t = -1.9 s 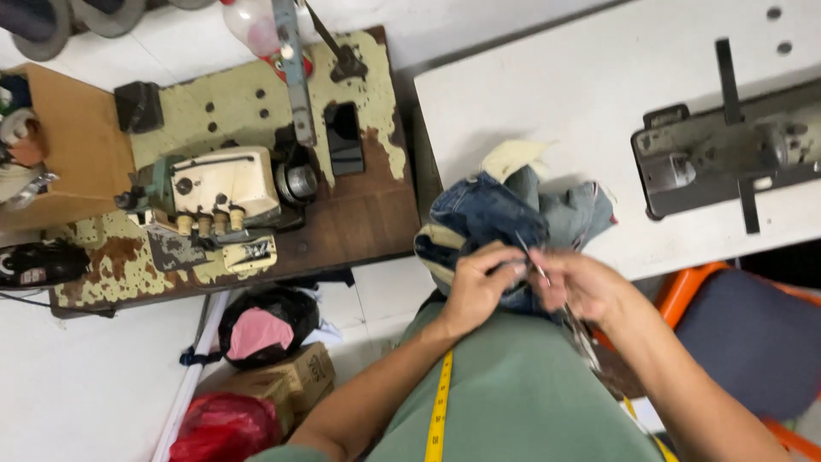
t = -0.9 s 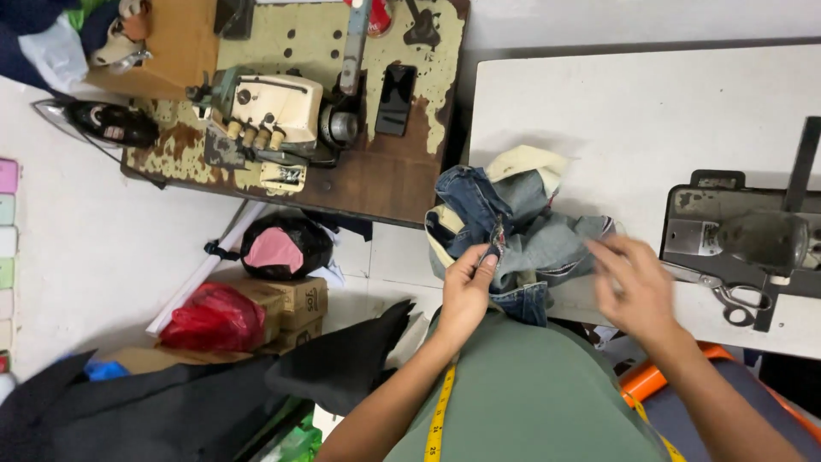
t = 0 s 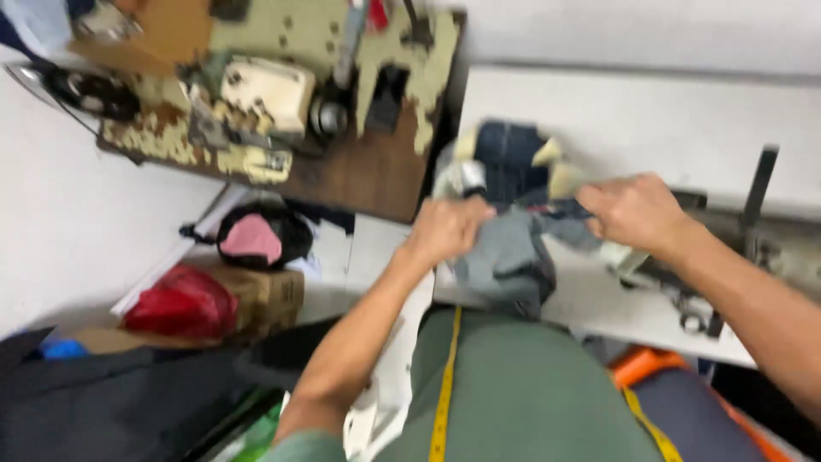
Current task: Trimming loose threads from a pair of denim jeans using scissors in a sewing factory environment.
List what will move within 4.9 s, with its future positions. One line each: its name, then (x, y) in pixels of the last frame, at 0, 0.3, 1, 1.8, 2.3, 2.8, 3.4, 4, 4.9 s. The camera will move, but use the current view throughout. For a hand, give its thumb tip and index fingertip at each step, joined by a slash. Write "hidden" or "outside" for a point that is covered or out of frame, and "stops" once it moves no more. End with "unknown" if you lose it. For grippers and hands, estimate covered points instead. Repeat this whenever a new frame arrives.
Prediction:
blue denim jeans: (507, 216) (506, 217) (504, 207) (508, 209) (503, 205) (503, 204) stops
left hand: (487, 213)/(482, 215) (496, 215)/(493, 209) (527, 243)/(532, 233) (551, 241)/(539, 241) (539, 204)/(533, 212) (528, 267)/(529, 266) (513, 264)/(507, 262) (525, 269)/(529, 255) (527, 272)/(526, 258)
right hand: (587, 217)/(594, 204) (582, 229)/(587, 184) (544, 275)/(547, 264) (538, 283)/(549, 274) (529, 276)/(538, 268) (518, 283)/(533, 269) (514, 279)/(512, 269) (526, 271)/(525, 266) (522, 285)/(534, 264)

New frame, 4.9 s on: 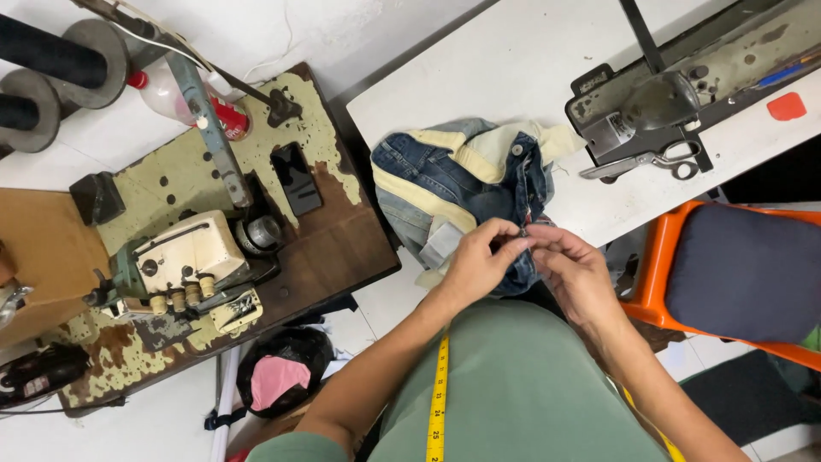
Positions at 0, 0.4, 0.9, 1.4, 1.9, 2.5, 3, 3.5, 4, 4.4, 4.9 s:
blue denim jeans: (464, 195) (466, 199) (460, 204) (459, 207) (453, 206) (460, 206) (460, 205) (463, 200) (462, 210) stops
left hand: (529, 242)/(518, 230) (509, 222)/(511, 216) (504, 244)/(504, 251) (434, 214)/(437, 208) (462, 261)/(465, 252) (436, 222)/(438, 207) (517, 242)/(512, 203) (503, 236)/(511, 242) (434, 230)/(440, 236) (448, 251)/(451, 240) (454, 244)/(454, 251)
right hand: (534, 256)/(529, 230) (520, 254)/(516, 244) (520, 265)/(513, 262) (520, 226)/(512, 227) (497, 254)/(492, 250) (516, 231)/(513, 241) (505, 247)/(505, 256) (506, 255)/(504, 262) (516, 244)/(521, 254) (522, 242)/(523, 252) (526, 245)/(521, 246)

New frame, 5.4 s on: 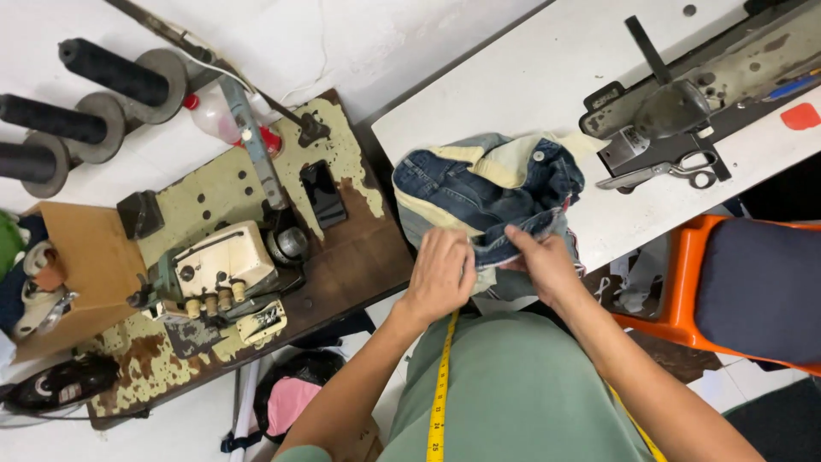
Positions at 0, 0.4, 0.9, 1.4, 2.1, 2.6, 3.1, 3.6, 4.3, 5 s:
blue denim jeans: (488, 205) (488, 210) (486, 201) (502, 171) (501, 192) (508, 199) (500, 195) (494, 197) (485, 202) (486, 200)
metal scissors: (665, 168) (665, 168) (665, 168) (665, 168) (643, 183) (603, 245) (603, 247) (633, 224) (652, 245) (596, 240)
left hand: (469, 252)/(466, 264) (457, 252)/(453, 234) (548, 228)/(535, 212) (503, 170)/(496, 174) (540, 182)/(536, 189) (557, 195)/(578, 200) (551, 202)/(569, 199) (533, 200)/(550, 198) (499, 197)/(515, 195) (519, 209)/(545, 221)
right hand: (508, 222)/(508, 236) (513, 256)/(512, 274) (525, 162)/(550, 170) (598, 115)/(598, 120) (668, 198)/(635, 176) (579, 220)/(588, 226) (581, 208)/(587, 214) (594, 197)/(601, 188) (619, 230)/(611, 238) (546, 236)/(542, 230)

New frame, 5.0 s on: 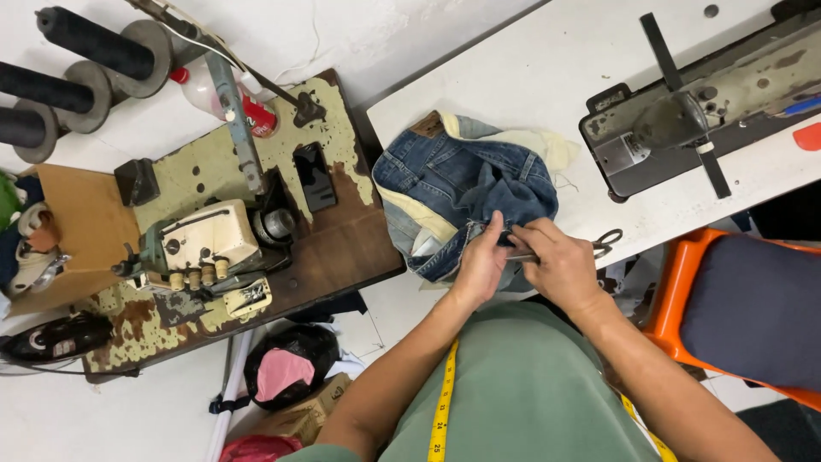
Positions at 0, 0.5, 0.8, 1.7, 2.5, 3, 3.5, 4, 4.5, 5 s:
blue denim jeans: (464, 199) (466, 203) (472, 205) (459, 195) (441, 198) (443, 197) (455, 204) (454, 202) (457, 203) (461, 203)
metal scissors: (564, 252) (552, 251) (567, 263) (630, 191) (620, 189) (620, 189) (620, 189) (594, 205) (556, 278) (555, 289)
left hand: (497, 211)/(523, 226) (515, 216)/(531, 242) (513, 217)/(519, 252) (455, 225)/(454, 211) (456, 230)/(463, 236) (464, 232)/(454, 253) (482, 220)/(484, 231) (498, 225)/(502, 228) (506, 236)/(512, 236) (499, 243)/(505, 245)
right hand: (519, 241)/(515, 235) (533, 225)/(525, 240) (547, 245)/(537, 258) (609, 196)/(595, 183) (470, 230)/(466, 231) (468, 225)/(503, 242) (516, 207)/(514, 201) (586, 209)/(582, 207) (527, 249)/(528, 252) (523, 248)/(520, 254)

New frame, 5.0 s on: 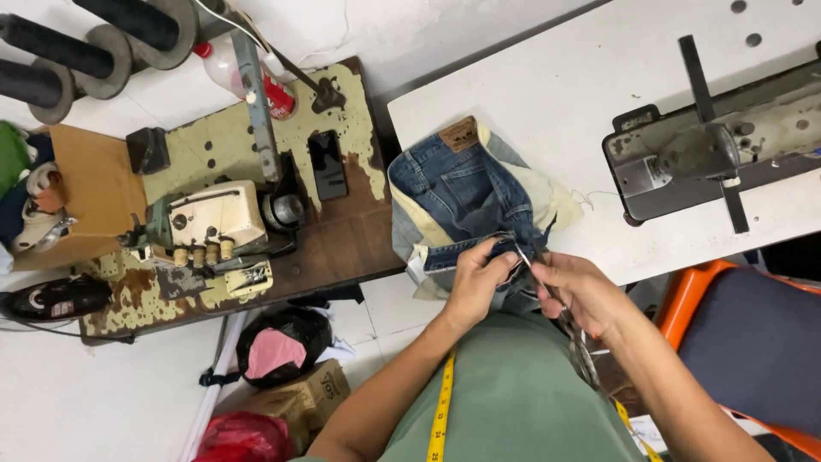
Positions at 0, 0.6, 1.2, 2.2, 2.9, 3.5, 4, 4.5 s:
metal scissors: (562, 311) (662, 228) (643, 235) stops
left hand: (510, 256)/(515, 259) (487, 256)/(492, 264) (469, 242)/(475, 235) (512, 269)/(513, 267) (514, 274)/(516, 272) (496, 272)/(495, 273) (512, 276)/(507, 278) (497, 269)/(495, 287)
right hand: (533, 264)/(529, 269) (627, 235)/(600, 207) (554, 220)/(549, 217) (543, 258)/(536, 271) (526, 273)/(524, 270) stops

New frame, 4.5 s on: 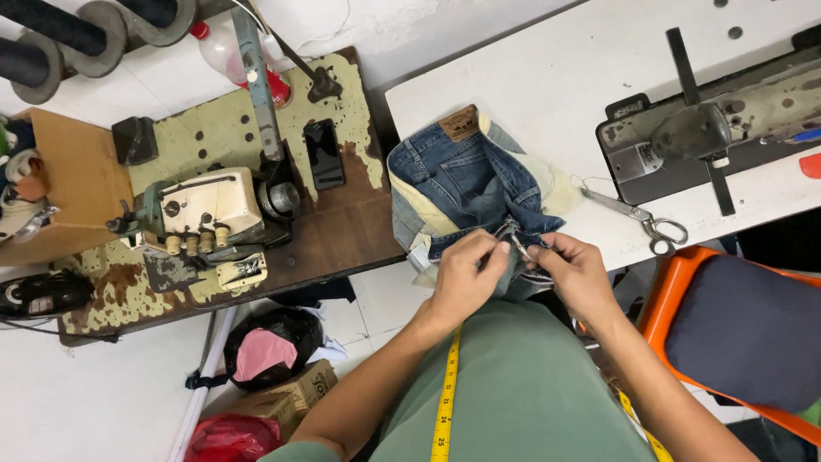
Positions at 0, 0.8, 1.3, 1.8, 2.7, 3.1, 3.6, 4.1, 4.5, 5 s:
left hand: (503, 244)/(502, 262) (514, 245)/(515, 239) (510, 244)/(515, 237) (507, 248)/(504, 252) (512, 244)/(516, 246) (511, 256)/(512, 256) (511, 245)/(512, 248) (514, 246)/(505, 253) (511, 247)/(516, 247) (522, 232)/(527, 238)

